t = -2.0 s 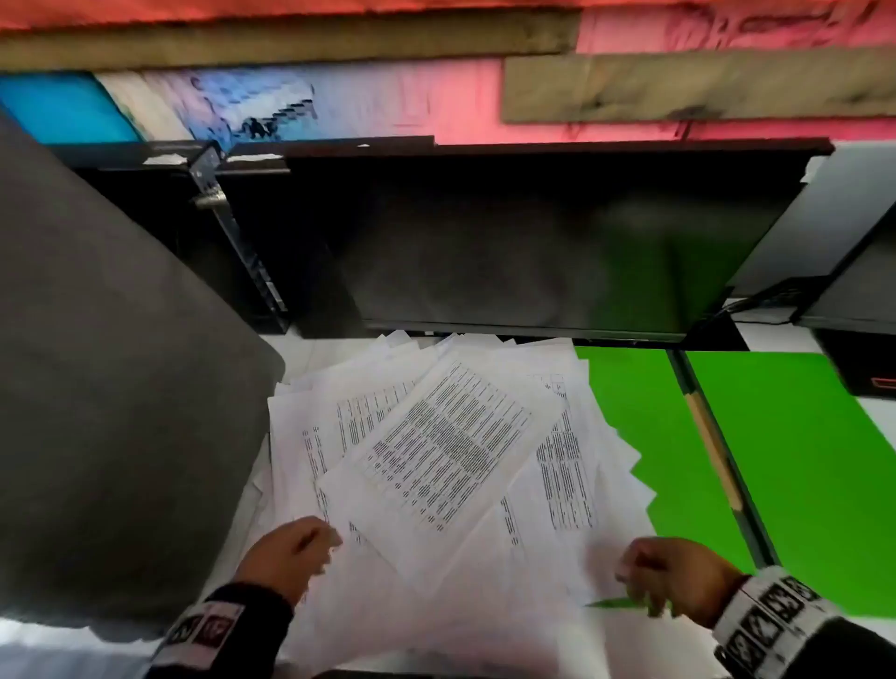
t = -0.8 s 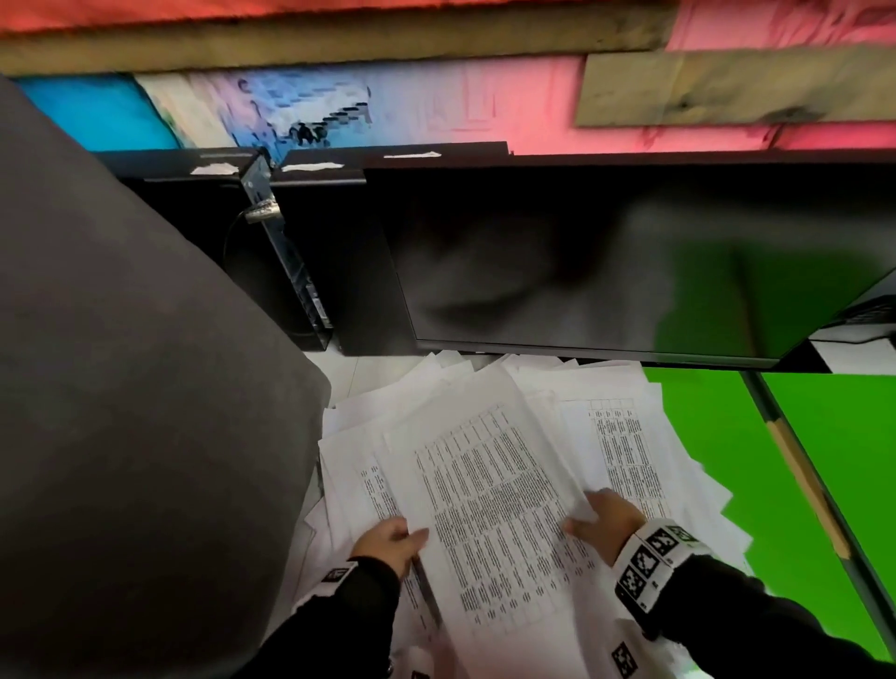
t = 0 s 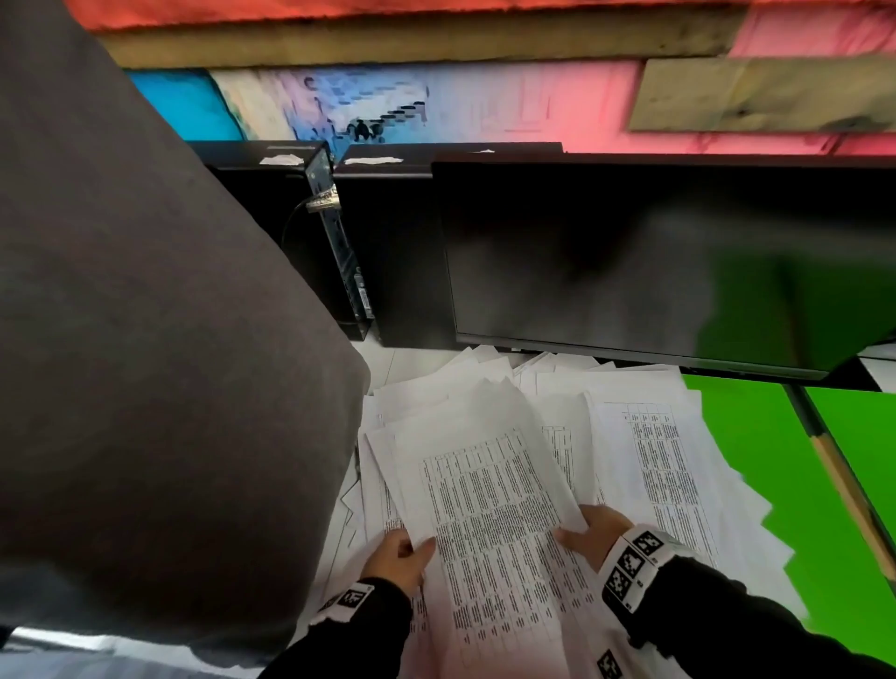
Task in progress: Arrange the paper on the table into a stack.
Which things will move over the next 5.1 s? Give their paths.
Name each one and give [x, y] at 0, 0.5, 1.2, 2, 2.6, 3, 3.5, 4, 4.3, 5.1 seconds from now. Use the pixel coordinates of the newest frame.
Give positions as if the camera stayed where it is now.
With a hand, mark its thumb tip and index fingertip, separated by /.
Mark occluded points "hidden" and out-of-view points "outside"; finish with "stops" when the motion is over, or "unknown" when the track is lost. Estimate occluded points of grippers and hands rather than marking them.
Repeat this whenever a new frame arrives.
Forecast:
bundle of printed sheets: [493, 532] [536, 522] [536, 525] [570, 510] [633, 543] [638, 557] [712, 468] [765, 465] [787, 475] [825, 500]
left hand: [434, 540]/[419, 557] [459, 528]/[454, 526] [407, 551]/[388, 524] [444, 502]/[412, 476] [511, 542]/[495, 537] [567, 548]/[518, 536] [616, 461]/[586, 431] [648, 474]/[637, 427] [656, 477]/[642, 432] [703, 455]/[718, 423]
right hand: [549, 526]/[561, 526] [593, 528]/[614, 544] [603, 538]/[622, 524] [630, 546]/[645, 542] [701, 549]/[714, 547] [687, 567]/[691, 545] [770, 499]/[790, 481] [808, 509]/[848, 485] [888, 544]/[860, 477] [892, 511]/[895, 468]

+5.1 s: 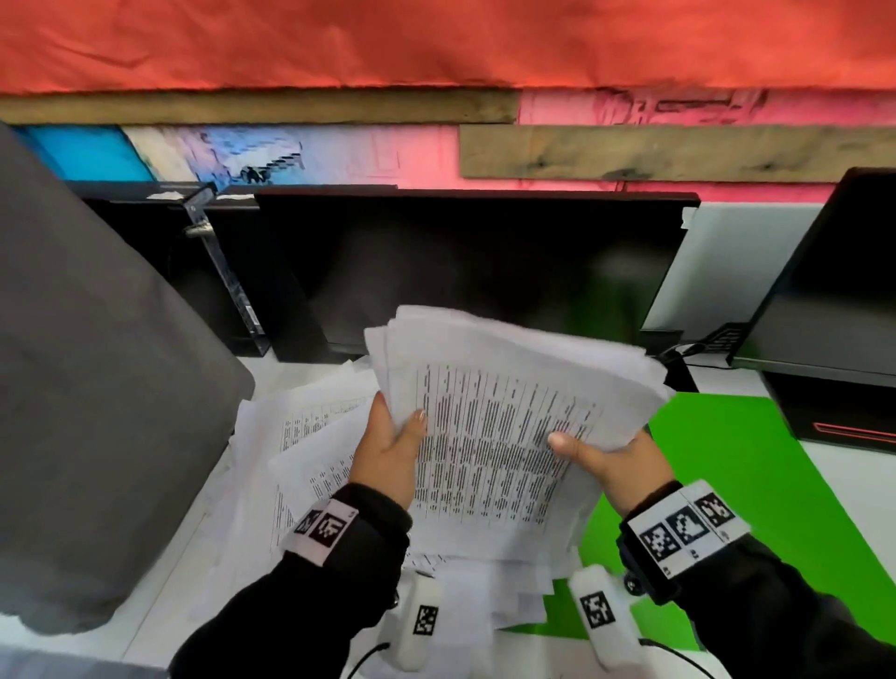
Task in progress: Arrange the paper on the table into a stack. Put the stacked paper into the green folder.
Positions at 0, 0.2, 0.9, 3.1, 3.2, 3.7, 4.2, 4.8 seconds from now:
bundle of printed sheets: [501, 437] [509, 410] [489, 417] hidden [609, 475] stops
bundle of printed sheets: [319, 473] [319, 473] [319, 473] [319, 473] [319, 473] [319, 473] [344, 498] [417, 489]
few printed sheets: hidden hidden hidden [296, 430] [296, 430] [296, 430] [296, 430] [317, 475]
left hand: [425, 409]/[422, 379] [424, 405]/[431, 394] [434, 437]/[423, 412] unknown
right hand: [552, 445]/[558, 413] [544, 432]/[561, 403] [528, 452]/[529, 419] unknown

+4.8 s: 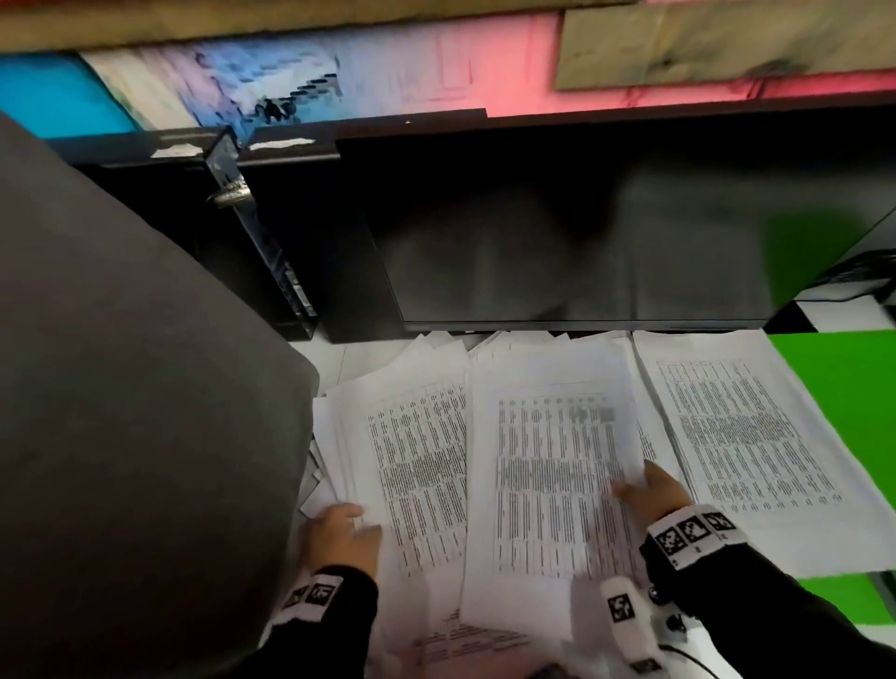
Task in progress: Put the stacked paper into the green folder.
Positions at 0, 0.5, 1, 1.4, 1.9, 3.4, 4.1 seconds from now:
bundle of printed sheets: [549, 483] [556, 513] [556, 516] [556, 517] [563, 508] [559, 409] [536, 399]
few printed sheets: [417, 473] [419, 480] [416, 477] [417, 468] [371, 414] hidden hidden
left hand: [378, 528]/[371, 513] [400, 523]/[372, 525] [388, 525]/[372, 523] [382, 513]/[371, 500] [279, 476]/[234, 404] [491, 435]/[497, 411] [475, 441]/[475, 421]
right hand: [616, 481]/[623, 477] [618, 512]/[626, 506] [620, 509]/[631, 503] [623, 512]/[629, 505] [630, 503]/[636, 490] [671, 429]/[657, 407] [639, 460]/[635, 437]

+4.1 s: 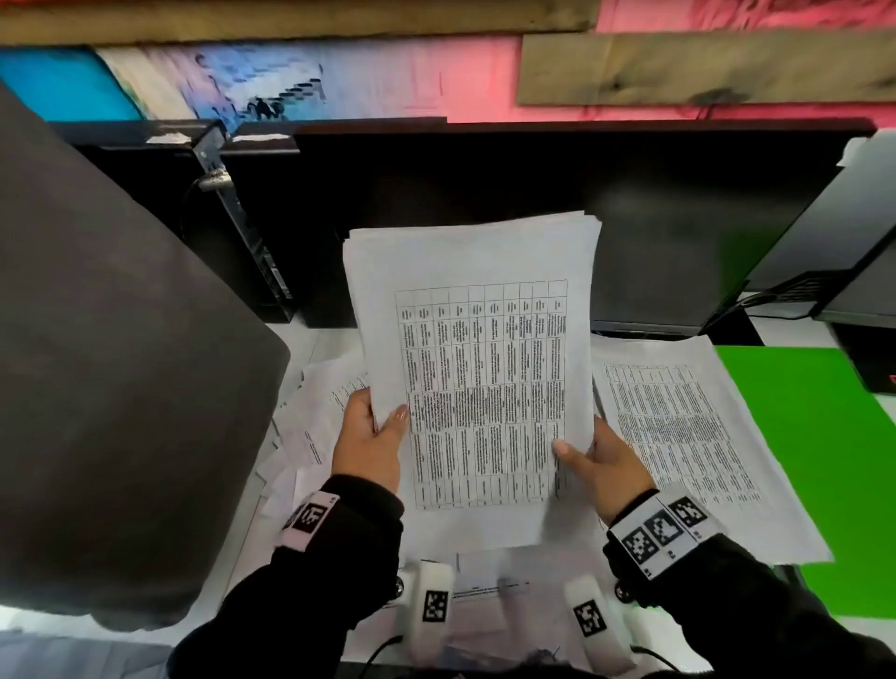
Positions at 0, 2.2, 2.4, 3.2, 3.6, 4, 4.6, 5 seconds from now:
bundle of printed sheets: [480, 385] [677, 422] stops
bundle of printed sheets: hidden [527, 452] [527, 452] [488, 508] [496, 512] [508, 511] [528, 501] [527, 501]
few printed sheets: hidden [372, 523] [372, 523] [372, 523] [372, 532] [377, 533] [365, 489] [345, 353]

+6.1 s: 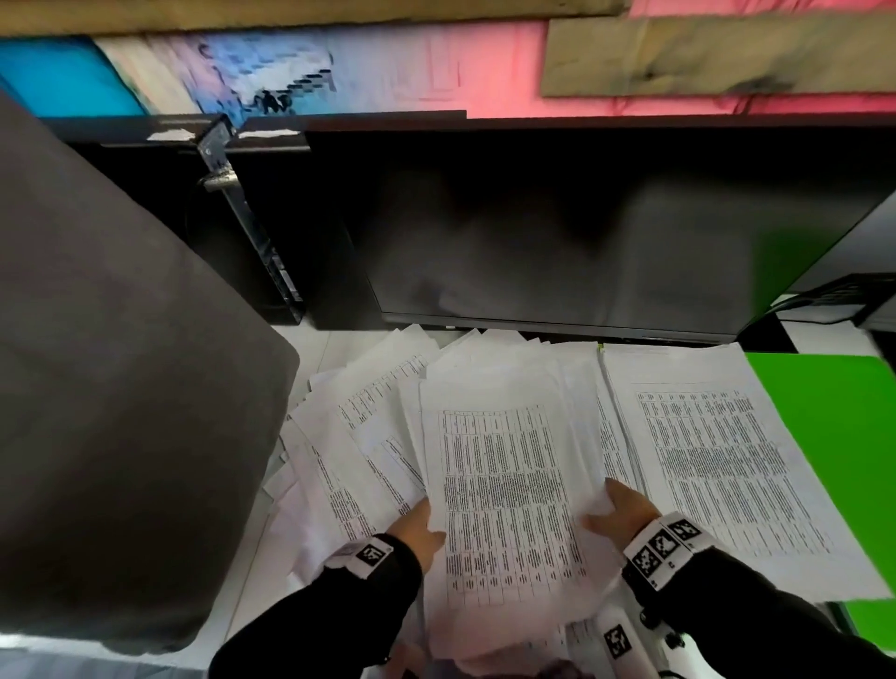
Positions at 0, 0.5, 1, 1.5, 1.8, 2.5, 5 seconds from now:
bundle of printed sheets: [507, 493] [490, 383] [508, 381] [499, 365] [494, 380] [502, 385] [716, 448]
left hand: [446, 526]/[434, 496] [399, 393]/[393, 366] [411, 374]/[413, 362] [398, 354]/[397, 328] [407, 372]/[399, 355] [418, 418]/[404, 390] unknown
right hand: [576, 517]/[593, 499] [578, 428]/[581, 404] [568, 389]/[569, 370] [559, 371]/[565, 353] [540, 378]/[552, 357] [543, 399]/[557, 384] unknown

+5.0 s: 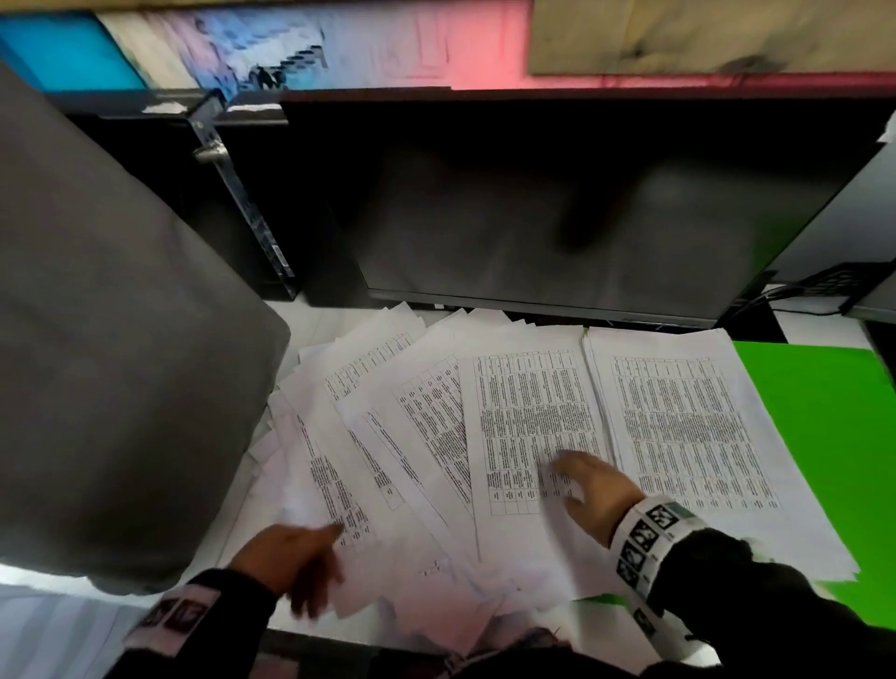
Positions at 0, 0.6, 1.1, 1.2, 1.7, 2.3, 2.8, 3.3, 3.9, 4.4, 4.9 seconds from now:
bundle of printed sheets: [535, 434] [488, 447] [484, 462] [482, 465] [498, 472] [510, 472] [478, 474] [542, 451] [554, 373] [537, 317] [512, 404]

